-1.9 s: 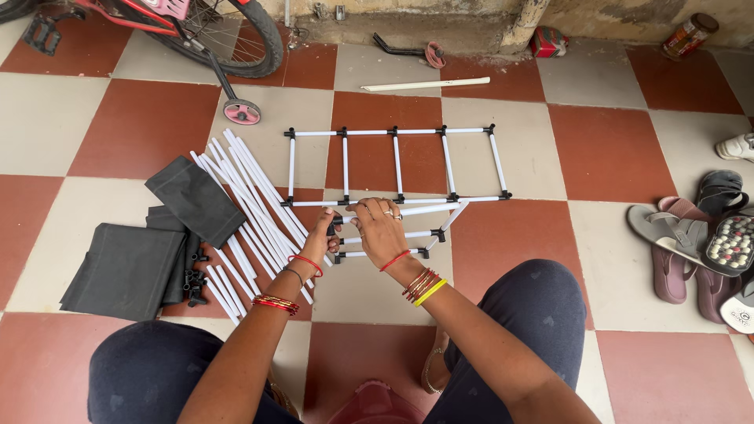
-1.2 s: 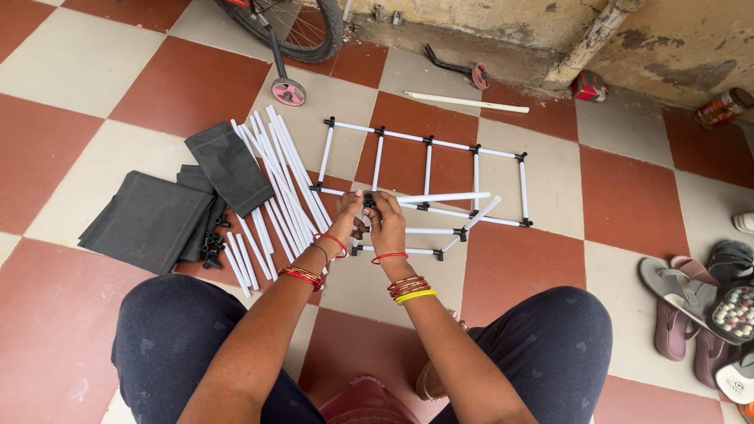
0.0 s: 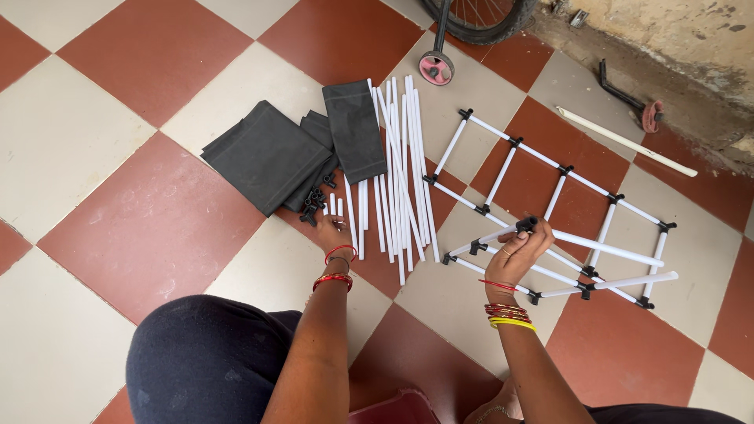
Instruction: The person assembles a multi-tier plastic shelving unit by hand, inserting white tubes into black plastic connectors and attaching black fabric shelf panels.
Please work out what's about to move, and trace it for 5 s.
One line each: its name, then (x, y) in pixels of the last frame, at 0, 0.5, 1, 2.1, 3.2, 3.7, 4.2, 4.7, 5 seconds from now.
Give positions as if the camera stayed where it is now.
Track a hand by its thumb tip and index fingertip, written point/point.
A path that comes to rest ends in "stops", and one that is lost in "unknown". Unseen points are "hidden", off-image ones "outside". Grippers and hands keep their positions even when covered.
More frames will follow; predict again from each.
upright white tube frame with black connectors: (554, 269) (540, 250) (530, 242) (547, 262) (528, 285) (532, 282) (537, 285) (532, 285) (518, 280)
black plastic connector: hidden hidden (309, 222) (335, 223) (462, 209) (489, 224) (491, 226) (500, 221) (552, 237)
left hand: (340, 226)/(341, 219) (318, 233)/(310, 224) (319, 229)/(301, 221) (344, 228)/(334, 224) (464, 218)/(454, 205) (486, 234)/(488, 215) (480, 231)/(488, 215) (478, 242)/(489, 218) (470, 236)/(489, 220)
right hand: (528, 231)/(529, 216) (529, 228)/(530, 212) (524, 228)/(534, 212) (522, 235)/(518, 215) (485, 249)/(491, 233) (477, 248)/(483, 233) (484, 241)/(500, 226) (505, 236)/(510, 227) (561, 254)/(564, 242)

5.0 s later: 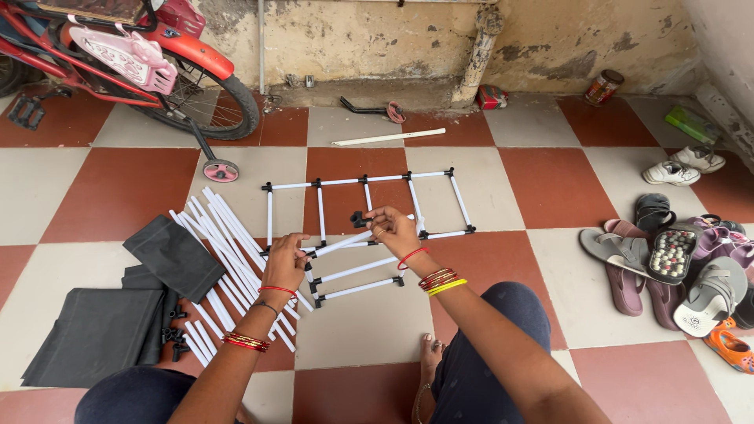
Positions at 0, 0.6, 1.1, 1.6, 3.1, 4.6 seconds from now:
black plastic connector: (358, 219) (431, 204) (423, 207) (419, 209) (409, 230) (412, 239)
left hand: (304, 258)/(308, 237) (307, 254)/(315, 248) (309, 254)/(308, 235) (304, 256)/(310, 247) (293, 255)/(299, 247) (296, 257)/(298, 250)
right hand: (371, 225)/(368, 217) (441, 203)/(441, 201) (432, 206)/(430, 201) (424, 209)/(426, 204) (409, 222)/(424, 232) (406, 225)/(427, 242)

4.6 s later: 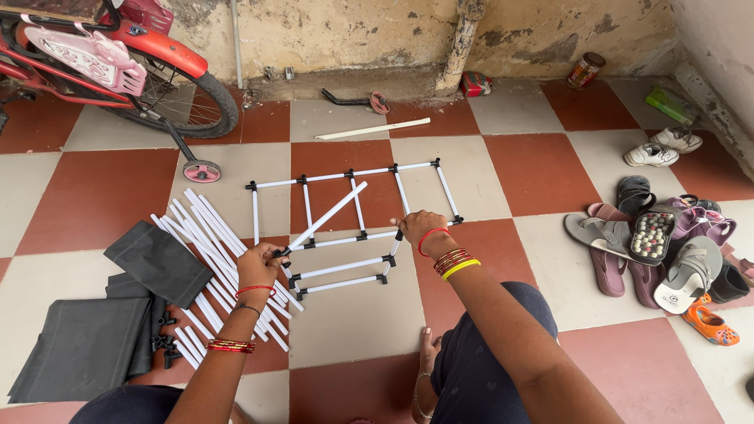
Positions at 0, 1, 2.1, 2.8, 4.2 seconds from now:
left hand: (280, 257)/(282, 250) (313, 239)/(311, 215) (370, 210)/(379, 203) (370, 231)/(381, 225) (281, 227)/(277, 221)
right hand: (392, 220)/(415, 236) (394, 224)/(399, 221) (393, 221)/(399, 216) (391, 218)/(400, 213) (395, 216)/(397, 222)

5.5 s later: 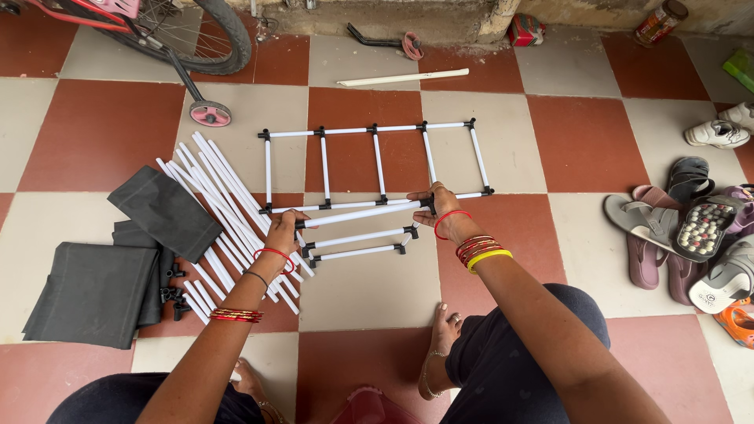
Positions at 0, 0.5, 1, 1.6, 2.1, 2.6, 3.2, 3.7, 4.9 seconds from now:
upright white tube frame with black connectors: (359, 236) (359, 236) (359, 239) (371, 239) (369, 239) (371, 229) (360, 223) (357, 221) (366, 238)
black plastic connector: (426, 203) (428, 205) (429, 207) (431, 210) (433, 206) (438, 200) (423, 193) (415, 188) (432, 205)
short white plastic tube: hidden hidden hidden hidden hidden (207, 302) (207, 302) (211, 303) (239, 290)
left hand: (291, 212)/(308, 223) (289, 200)/(311, 214) (292, 197)/(310, 210) (301, 204)/(314, 211) (267, 229)/(276, 230) (261, 272)/(262, 269) (229, 327)/(225, 330) (238, 324)/(233, 333) (255, 272)/(256, 271)
right hand: (434, 192)/(417, 195) (434, 190)/(413, 200) (415, 188)/(437, 172) (295, 262)/(315, 213) (323, 254)/(319, 210) (331, 238)/(326, 203) (330, 231)/(327, 199) (326, 229)/(327, 196) (307, 273)/(324, 213)

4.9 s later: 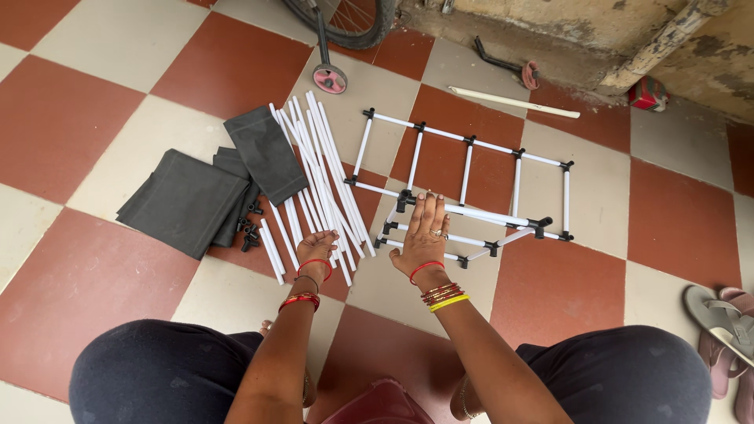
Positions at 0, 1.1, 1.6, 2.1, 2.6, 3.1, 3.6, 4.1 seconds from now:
upright white tube frame with black connectors: (459, 236) (458, 237) (455, 237) (447, 237) stops
black plastic connector: (540, 225) (530, 228) (526, 229) (521, 228) stops
short white plastic tube: (316, 245) (362, 163) (377, 166) (391, 176) (397, 170) (398, 175) (399, 172) (395, 178)
left hand: (334, 233)/(333, 233) (395, 196)/(390, 187) (391, 197)/(390, 190) (386, 199)/(387, 191) (412, 190)/(402, 152) (397, 135)/(407, 164) (418, 146)/(396, 176) (424, 159)/(393, 170)
right hand: (391, 250)/(428, 198) (397, 260)/(417, 198) (400, 265)/(412, 201) (400, 267)/(408, 203) stops

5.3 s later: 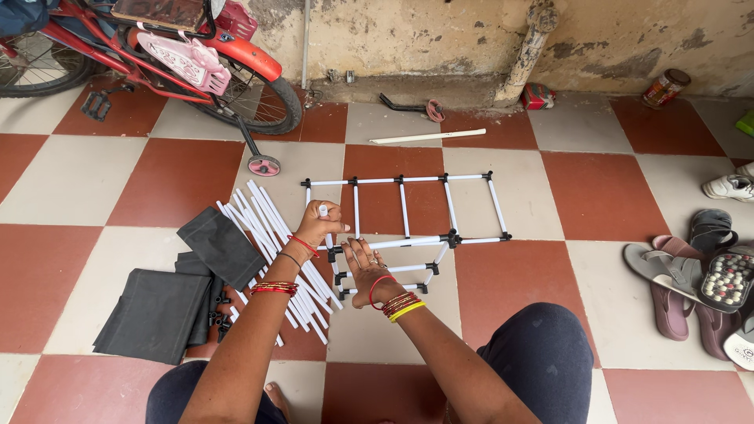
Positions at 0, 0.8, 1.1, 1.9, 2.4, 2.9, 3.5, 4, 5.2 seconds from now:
upright white tube frame with black connectors: (394, 266) (394, 266) (394, 267) (393, 264) (395, 266) (394, 265) (396, 265) (392, 262) (386, 248)
black plastic connector: (451, 238) (451, 238) (451, 237) (451, 237) (448, 236) (451, 237) (450, 235) (449, 228) (443, 217)
short white plastic tube: (325, 225) (326, 227) (327, 225) (325, 224) (324, 224) (323, 225) (329, 220) (338, 210) (368, 194)
left hand: (345, 228)/(321, 222) (345, 231)/(323, 229) (347, 228)/(326, 228) (343, 234)/(320, 225) (345, 220)/(330, 220) (339, 235)/(323, 232) (340, 236)/(332, 218) (303, 267)/(299, 256) (251, 353)/(245, 349)
right hand: (362, 307)/(347, 243) (363, 305)/(348, 244) (365, 305)/(348, 245) (363, 306)/(346, 243) (361, 299)/(345, 243) (363, 298)/(345, 243) (361, 297)/(348, 240) (354, 293)/(350, 232) (360, 258)/(358, 220)

